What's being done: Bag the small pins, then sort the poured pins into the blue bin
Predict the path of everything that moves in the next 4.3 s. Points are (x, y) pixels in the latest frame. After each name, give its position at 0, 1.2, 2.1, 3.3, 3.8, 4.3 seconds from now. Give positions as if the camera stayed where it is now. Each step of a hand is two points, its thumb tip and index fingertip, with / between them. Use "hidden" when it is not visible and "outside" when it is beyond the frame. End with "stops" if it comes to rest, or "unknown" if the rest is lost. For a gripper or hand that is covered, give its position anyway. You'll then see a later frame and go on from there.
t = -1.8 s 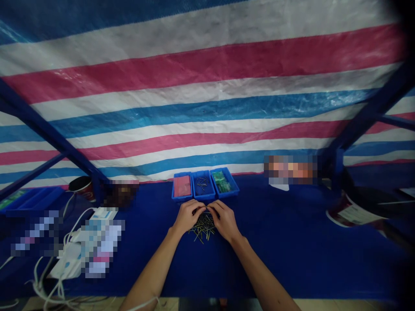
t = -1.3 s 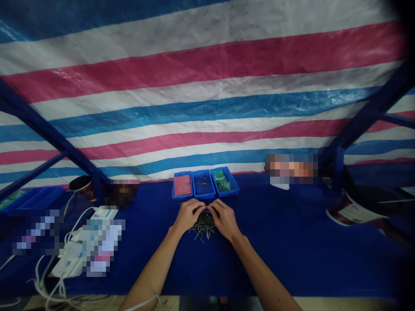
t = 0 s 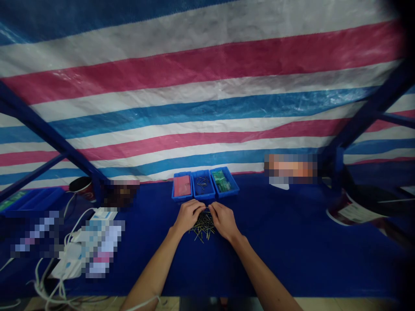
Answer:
small thin pin: (207, 206) (207, 207) (207, 208) (205, 207) (210, 188) hidden
left hand: (204, 207)/(207, 209) (205, 207)/(208, 209) (205, 208)/(208, 210) (202, 205)/(200, 214) (194, 200)/(193, 212) (193, 198)/(193, 209)
right hand: (211, 206)/(211, 214) (210, 206)/(209, 213) (209, 208)/(210, 216) (212, 208)/(207, 211) (214, 191)/(211, 187) (214, 212)/(212, 213)

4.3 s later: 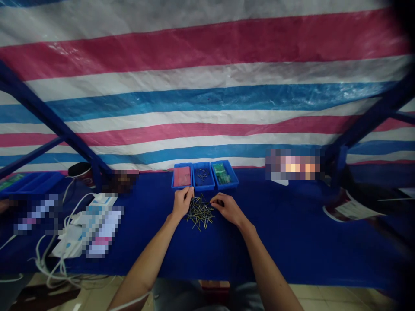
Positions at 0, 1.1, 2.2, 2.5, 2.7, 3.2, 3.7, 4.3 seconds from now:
left hand: (193, 188)/(192, 199) (203, 198)/(204, 196) (204, 199)/(206, 198) (205, 199)/(206, 199) (204, 198)/(205, 199) (204, 198)/(206, 199) stops
right hand: (213, 202)/(210, 204) (212, 200)/(212, 202) (207, 199)/(205, 197) stops

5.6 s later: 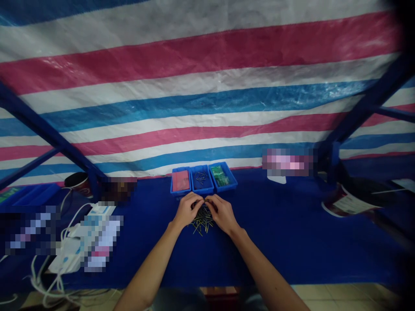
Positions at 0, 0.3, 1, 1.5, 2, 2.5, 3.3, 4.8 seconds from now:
right hand: (208, 202)/(204, 201) (208, 202)/(205, 203) (208, 202)/(205, 203) (208, 202)/(205, 203) (208, 202)/(204, 202) (208, 201)/(205, 203) (208, 202)/(207, 201) (210, 199)/(212, 208)

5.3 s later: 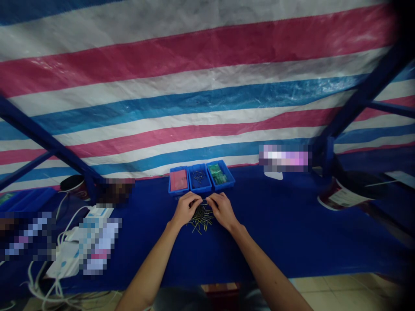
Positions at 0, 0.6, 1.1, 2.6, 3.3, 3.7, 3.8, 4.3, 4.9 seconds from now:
small thin pin: hidden hidden hidden hidden hidden hidden hidden (205, 226) (205, 205)
right hand: (208, 198)/(210, 206) (205, 200)/(203, 202) (206, 198)/(206, 204) (211, 208)/(208, 209) (207, 229)/(207, 219) (209, 228)/(208, 220) (209, 228)/(208, 220) (211, 227)/(206, 226) (211, 203)/(209, 204)

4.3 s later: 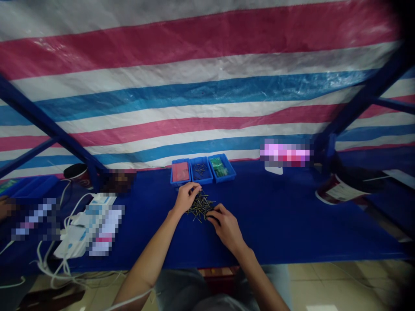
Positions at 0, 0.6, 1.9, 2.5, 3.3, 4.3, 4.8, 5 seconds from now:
small thin pin: (206, 215) (207, 195) (204, 188) stops
right hand: (211, 217)/(206, 216) (213, 193)/(210, 194) (205, 188)/(204, 187) (207, 188)/(203, 186) (204, 190)/(201, 189) stops

